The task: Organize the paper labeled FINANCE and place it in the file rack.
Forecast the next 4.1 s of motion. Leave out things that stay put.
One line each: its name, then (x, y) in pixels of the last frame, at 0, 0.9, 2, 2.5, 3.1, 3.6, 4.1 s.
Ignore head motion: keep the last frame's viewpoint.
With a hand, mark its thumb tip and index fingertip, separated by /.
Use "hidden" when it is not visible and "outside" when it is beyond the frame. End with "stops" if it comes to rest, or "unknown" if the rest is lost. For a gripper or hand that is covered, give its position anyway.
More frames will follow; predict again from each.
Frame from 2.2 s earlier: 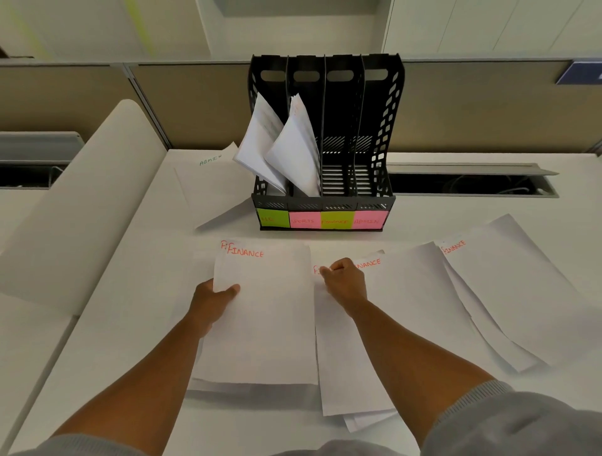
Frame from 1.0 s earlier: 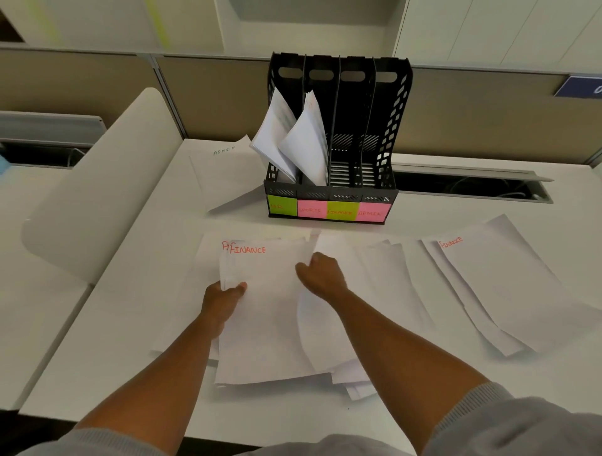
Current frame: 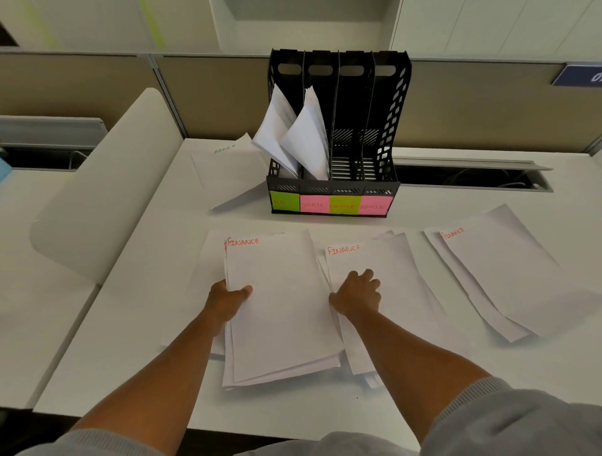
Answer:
stack of FINANCE papers: (280, 308) (281, 293) (333, 295) (350, 286) (365, 281) (375, 283) (376, 283)
FINANCE sheet: (282, 304) (284, 287) hidden hidden hidden hidden hidden
FINANCE sheet: (386, 301) (396, 295) (356, 291) (361, 283) (375, 274) (385, 274) (386, 276)
left hand: (251, 286)/(243, 282) (248, 273)/(244, 271) (312, 241)/(306, 252) (327, 262)/(316, 259) (348, 252)/(338, 254) (354, 254)/(343, 253) (355, 255)/(346, 256)
right hand: (336, 296)/(350, 284) (349, 286)/(354, 277) (321, 269)/(319, 261) (398, 255)/(400, 249) (443, 256)/(452, 249) (445, 250)/(459, 246) (451, 253)/(459, 250)

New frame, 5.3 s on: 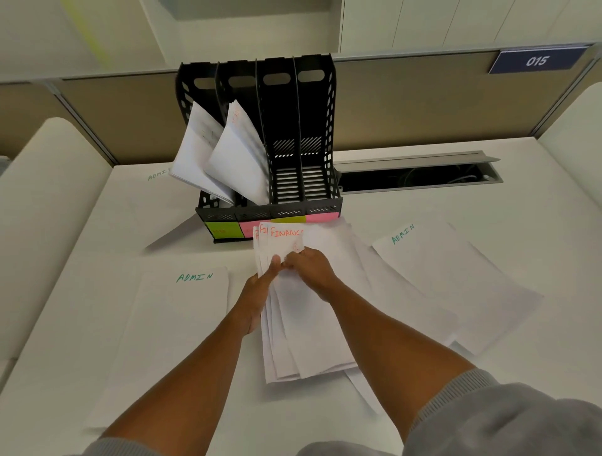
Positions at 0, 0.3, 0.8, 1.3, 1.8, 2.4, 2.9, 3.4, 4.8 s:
stack of FINANCE papers: (303, 306) (309, 302) (294, 282) (286, 278) (269, 202) (271, 216) (266, 223) (269, 209) (309, 103)
left hand: (278, 253)/(278, 256) (287, 279)/(278, 271) (260, 266)/(255, 263) (259, 259)/(252, 264) (255, 209)/(234, 204) (252, 214)/(228, 207) (210, 189)/(214, 191) (216, 189)/(209, 178) (270, 272)/(271, 261)
right hand: (285, 255)/(283, 259) (307, 245)/(309, 250) (331, 244)/(339, 254) (309, 255)/(315, 248) (292, 210)/(304, 202) (294, 216)/(303, 204) (299, 231)/(302, 218) (301, 222)/(305, 209) (338, 149)/(326, 149)

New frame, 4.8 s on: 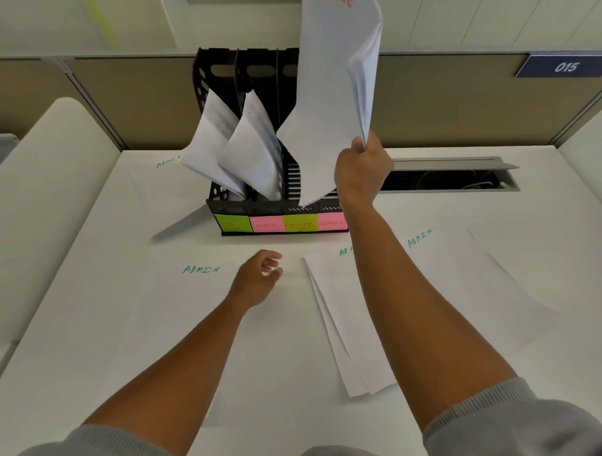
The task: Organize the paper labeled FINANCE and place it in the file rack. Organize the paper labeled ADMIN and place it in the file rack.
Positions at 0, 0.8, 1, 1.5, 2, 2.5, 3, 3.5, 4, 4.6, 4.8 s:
stack of FINANCE papers: (334, 99) (299, 114) (298, 123) (289, 150) stops
stack of ADMIN papers: (179, 329) (179, 329) (179, 329) (179, 329) (179, 329) (194, 329) (203, 316) (240, 331) (256, 364) (263, 359) (266, 362)
ADMIN sheet: (169, 193) (169, 193) (169, 193) (169, 193) (169, 193) (170, 187) (174, 206) (195, 275) (229, 306) (230, 313) (235, 316)
left hand: (279, 269)/(280, 259) (304, 274)/(301, 264) (296, 269)/(295, 261) (250, 246)/(250, 242) (207, 243)/(207, 239) (212, 221)/(206, 212) (196, 234)/(201, 230) (236, 304)/(229, 291) (270, 300)/(263, 303) (221, 304)/(175, 316) (226, 311)/(171, 310)
right hand: (360, 148)/(349, 148) (316, 156)/(311, 138) (305, 164)/(304, 153) (269, 167)/(289, 160) (230, 281)/(253, 270) (228, 285)/(237, 277) (251, 263)/(249, 267) (282, 261)/(282, 265) (285, 288)/(292, 274) (298, 277)/(296, 271) (300, 277)/(302, 277)

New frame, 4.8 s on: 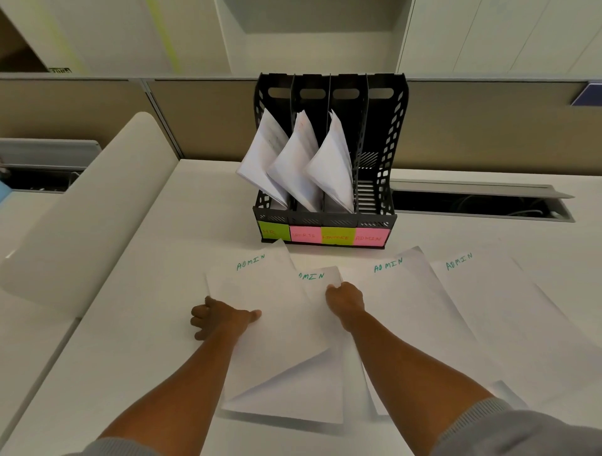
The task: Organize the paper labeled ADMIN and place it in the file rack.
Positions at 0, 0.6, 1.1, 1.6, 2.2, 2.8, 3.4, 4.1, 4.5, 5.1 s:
stack of ADMIN papers: (299, 365) (293, 314) (277, 211) (282, 249) (291, 320) (303, 331) (288, 335) (326, 334) (354, 340) (429, 338)
ADMIN sheet: (420, 324) (420, 324) (420, 324) (420, 324) (417, 322) (387, 321) (327, 325) (327, 326) (342, 327) hidden
left hand: (260, 313)/(211, 306) (270, 286)/(263, 286) (264, 218)/(253, 208) (263, 236)/(257, 236) (269, 297)/(258, 294) (283, 308)/(278, 305) (278, 283)/(273, 296) (285, 292)/(288, 302) (311, 311)/(306, 307) (351, 316)/(347, 310)
right hand: (334, 288)/(335, 289) (315, 266)/(322, 260) (305, 197)/(313, 193) (315, 239)/(319, 231) (345, 304)/(366, 291) (341, 283)/(344, 283) (296, 283)/(308, 277) (311, 279)/(314, 282) (342, 279)/(344, 272) (428, 301)/(438, 291)

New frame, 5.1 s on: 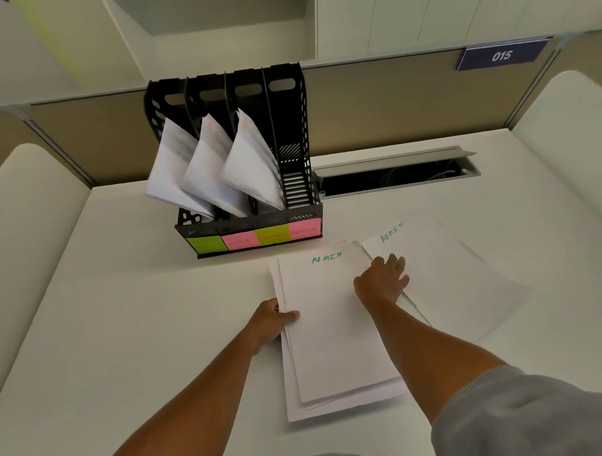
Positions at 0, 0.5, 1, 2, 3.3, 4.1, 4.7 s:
stack of ADMIN papers: (334, 329) (346, 326) (345, 324) (333, 322) (299, 295) (277, 227) (272, 232)
ADMIN sheet: (444, 275) (454, 272) (436, 274) (345, 306) hidden hidden hidden
left hand: (299, 312)/(295, 307) (310, 306)/(308, 300) (307, 305)/(304, 300) (301, 302)/(296, 294) (270, 282)/(266, 280) (265, 222)/(241, 208) (232, 202)/(231, 202)
right hand: (369, 278)/(377, 265) (394, 277)/(399, 270) (378, 263)/(381, 265) (319, 284)/(320, 281) (330, 268)/(335, 262) (297, 213)/(307, 200) (300, 217)/(304, 203)

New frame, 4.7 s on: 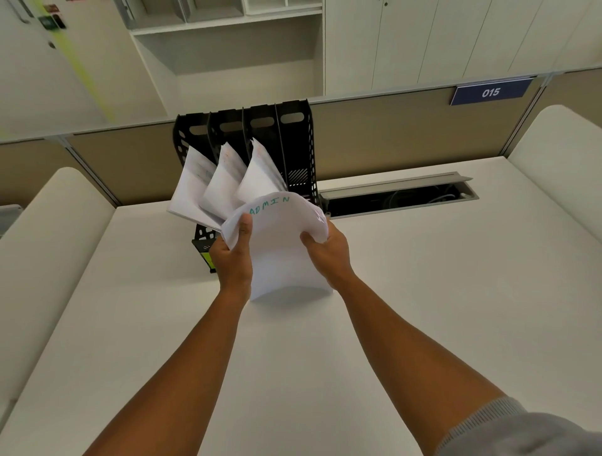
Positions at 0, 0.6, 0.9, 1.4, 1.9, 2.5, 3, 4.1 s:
stack of ADMIN papers: (280, 244) (280, 243) (286, 250) (278, 231) (281, 245) (275, 214) (315, 142) (287, 170)
left hand: (246, 217)/(245, 217) (208, 200)/(244, 207) (259, 226)/(252, 219) (256, 238)/(249, 235) (268, 263)/(256, 254) (249, 256)/(248, 255) (276, 287)/(271, 276) (286, 290)/(278, 273)
right hand: (305, 232)/(310, 220) (304, 240)/(309, 229) (309, 245)/(311, 235) (309, 228)/(309, 220) (309, 245)/(310, 234) (317, 219)/(312, 223) (342, 182)/(334, 180) (297, 203)/(300, 191)

